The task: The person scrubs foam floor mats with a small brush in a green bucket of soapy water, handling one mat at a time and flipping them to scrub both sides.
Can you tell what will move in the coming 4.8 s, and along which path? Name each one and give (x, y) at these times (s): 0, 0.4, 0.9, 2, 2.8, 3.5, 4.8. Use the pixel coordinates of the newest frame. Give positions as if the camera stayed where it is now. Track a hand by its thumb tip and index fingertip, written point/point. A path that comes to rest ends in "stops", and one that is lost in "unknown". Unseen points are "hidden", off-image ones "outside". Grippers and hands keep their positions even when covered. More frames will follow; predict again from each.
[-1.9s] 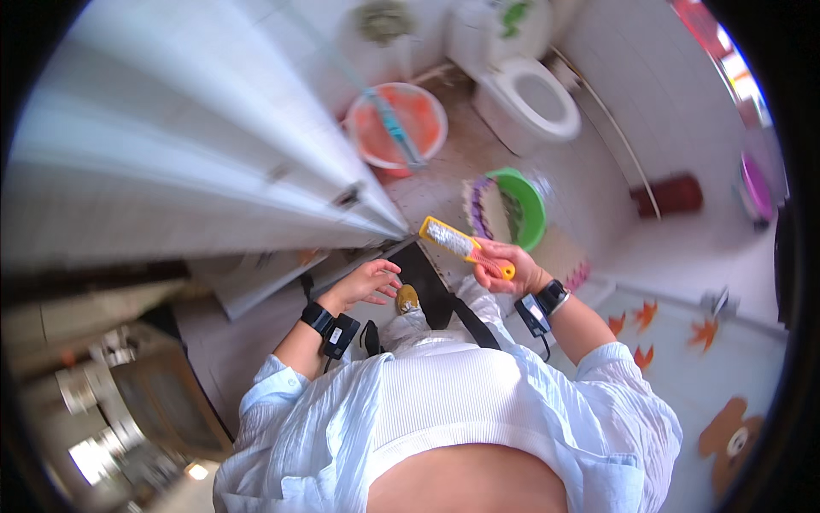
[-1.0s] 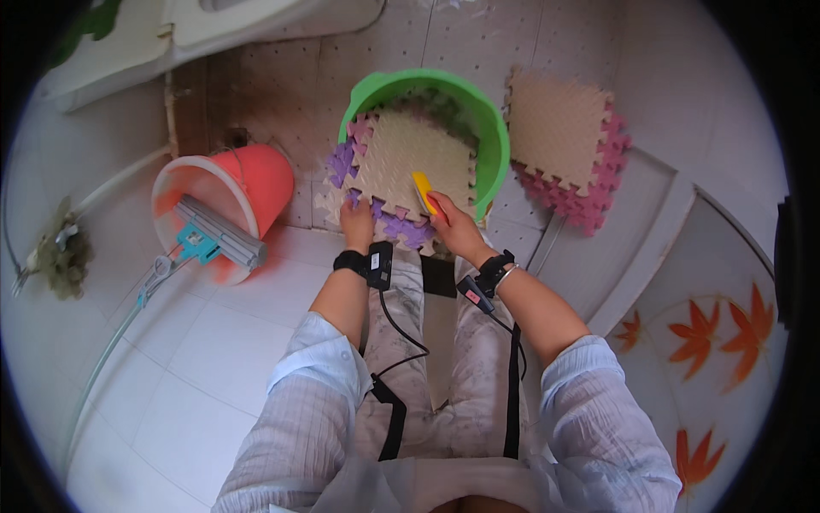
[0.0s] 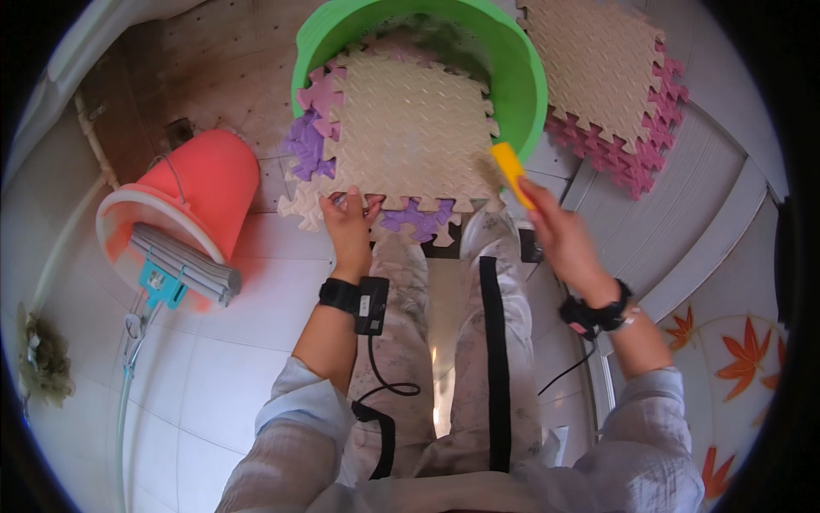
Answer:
yellow scrub brush: (515, 178) (617, 48) (622, 116) (705, 117) (348, 186) (368, 119) (483, 145)
beige foam puzzle mat: (411, 131) (423, 137) (423, 137) (423, 137) (410, 130) (432, 128) (433, 128)
left hand: (354, 189)/(345, 193) (571, 379)/(587, 355) (630, 472)/(620, 480) (680, 467)/(654, 489) (336, 189)/(333, 179) (328, 163)/(347, 156) (366, 179)/(358, 180)
right hand: (527, 217)/(522, 181) (628, 62)/(607, 33) (639, 145)/(625, 122) (716, 175)/(703, 131) (374, 212)/(365, 179) (378, 164)/(371, 131) (467, 187)/(468, 159)

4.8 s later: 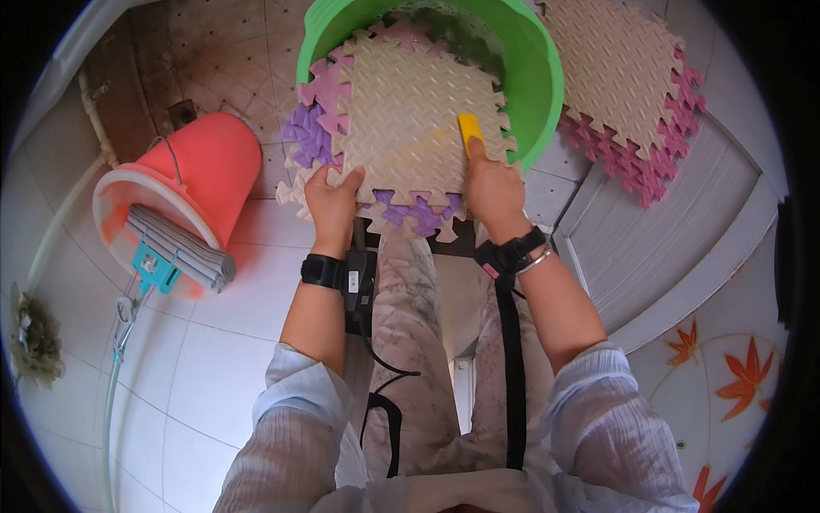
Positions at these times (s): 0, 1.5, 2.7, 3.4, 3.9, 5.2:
yellow scrub brush: (473, 140) (477, 175) (400, 82) (374, 46) (346, 67) (389, 78)
beige foam puzzle mat: (420, 122) (410, 123) (418, 118) (419, 112) (402, 112) (405, 119)
left hand: (350, 173)/(342, 174) (352, 167)/(337, 170) (358, 170)/(350, 165) (369, 166)/(362, 162) (363, 170)/(354, 166) (356, 168)/(349, 168)
right hand: (455, 183)/(457, 154) (489, 209)/(489, 176) (390, 118)/(395, 89) (370, 69)/(372, 51) (353, 93)/(352, 71) (395, 107)/(395, 89)

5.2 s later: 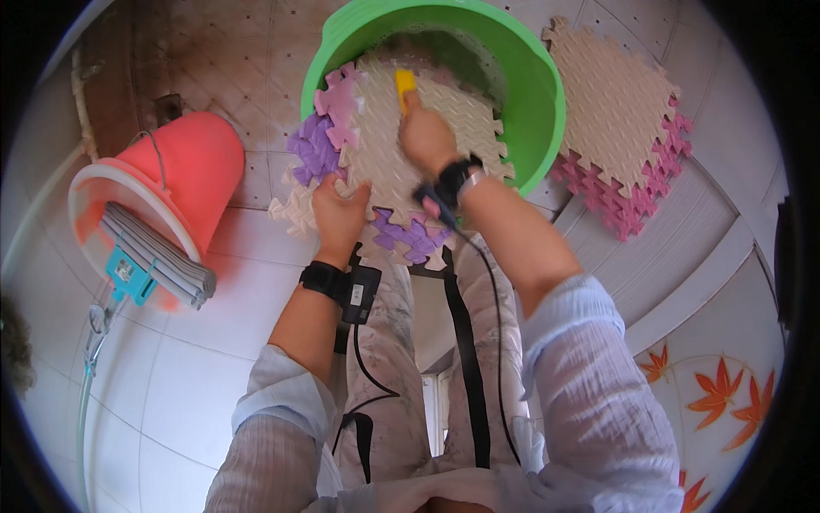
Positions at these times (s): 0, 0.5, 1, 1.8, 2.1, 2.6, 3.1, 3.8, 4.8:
yellow scrub brush: (407, 95) (409, 144) (438, 150) (418, 171) (406, 126) (378, 165) (465, 59) (387, 108) (375, 143)
right hand: (410, 126)/(411, 108) (423, 171)/(423, 159) (453, 170)/(452, 160) (436, 188)/(438, 174) (411, 172)/(414, 145) (395, 201)/(393, 175) (473, 71)/(471, 55) (410, 154)/(407, 112) (404, 173)/(401, 139)

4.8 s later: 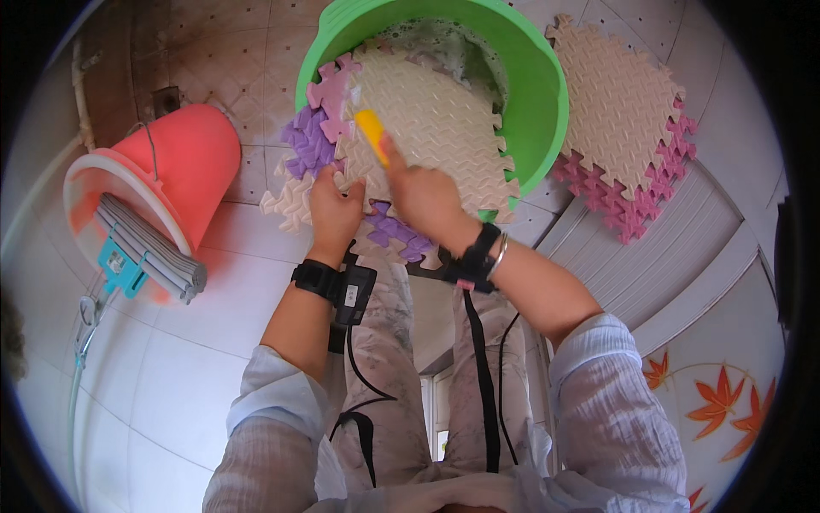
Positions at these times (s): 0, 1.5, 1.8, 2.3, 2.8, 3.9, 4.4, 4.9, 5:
yellow scrub brush: (377, 139) (478, 103) (428, 137) (465, 102) (393, 93) (451, 106) (464, 129) (391, 161) (386, 175)
left hand: (362, 182)/(352, 171) (374, 176)/(362, 163) (375, 178)/(365, 167) (379, 179)/(369, 168) (370, 182)/(356, 168) (377, 175)/(365, 164) (374, 175)/(366, 164) (358, 170)/(358, 165) (349, 164)/(358, 164)
right hand: (406, 170)/(403, 135) (466, 134)/(476, 109) (450, 169)/(451, 133) (475, 124)/(475, 98) (423, 109)/(411, 100) (447, 145)/(451, 116) (462, 160)/(468, 134) (414, 206)/(412, 165) (417, 210)/(415, 169)

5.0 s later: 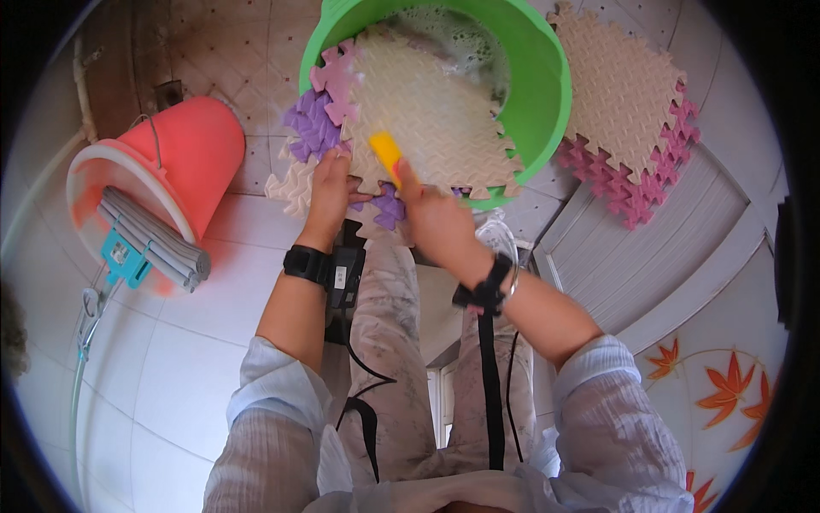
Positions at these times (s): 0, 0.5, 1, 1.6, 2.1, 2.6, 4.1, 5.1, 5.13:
yellow scrub brush: (391, 160) (383, 109) (355, 163) (375, 98) (396, 51) (384, 144) (506, 153) (430, 86) (430, 88)
beige foam puzzle mat: (429, 118) (444, 116) (433, 117) (441, 119) (454, 115) (443, 117) (440, 119) (464, 112) (465, 114)
left hand: (354, 149)/(363, 150) (335, 139)/(359, 148) (338, 137)/(365, 152) (347, 138)/(361, 148) (348, 140)/(365, 146) (341, 141)/(359, 150) (402, 168)/(388, 169) (348, 108)/(384, 118) (346, 107)/(388, 122)
right hand: (422, 195)/(419, 155) (386, 175)/(390, 127) (382, 209)/(376, 161) (391, 136)/(396, 100) (392, 85)/(397, 60) (398, 202)/(399, 159) (510, 188)/(519, 162) (443, 147)/(450, 102) (451, 149)/(456, 103)

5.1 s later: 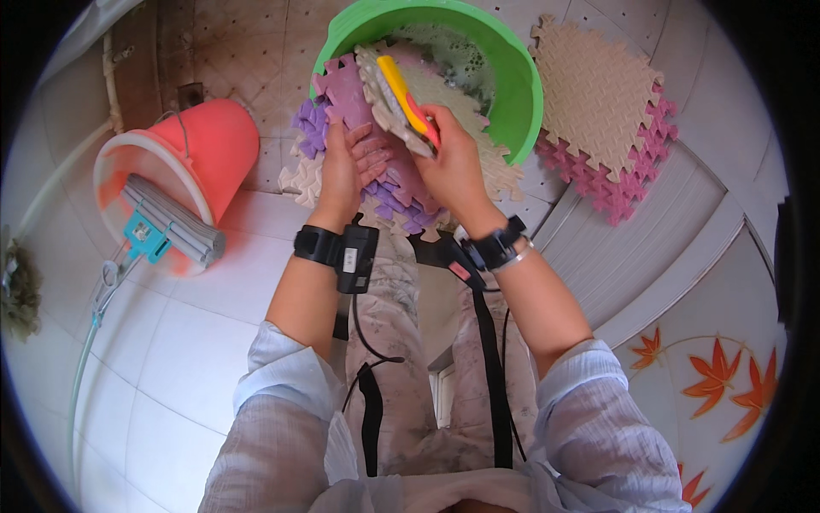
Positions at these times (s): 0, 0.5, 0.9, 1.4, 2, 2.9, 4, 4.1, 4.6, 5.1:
yellow scrub brush: (404, 100) (448, 247) (476, 133) (471, 64) (368, 105) (363, 93) (349, 105) (355, 88) (348, 113) (384, 83)
beige foam puzzle mat: (433, 121) (400, 160) (382, 159) (399, 151) (385, 155) (392, 150) (391, 143) (398, 141) (390, 140) (385, 149)
left hand: (336, 117)/(373, 130) (363, 195)/(364, 182) (370, 213)/(357, 192) (396, 212)/(383, 194) (383, 212)/(357, 189) (383, 204)/(361, 182) (384, 195)/(372, 172) (381, 190)/(367, 171) (383, 193)/(371, 170) (379, 197)/(366, 176)
right hand: (423, 150)/(426, 112) (479, 261)/(462, 235) (488, 156)/(490, 136) (469, 71)/(472, 53) (383, 130)/(373, 104) (380, 117)/(370, 93) (362, 139)/(357, 107) (360, 125)/(357, 94) (360, 150)/(353, 119) (389, 108)/(385, 87)

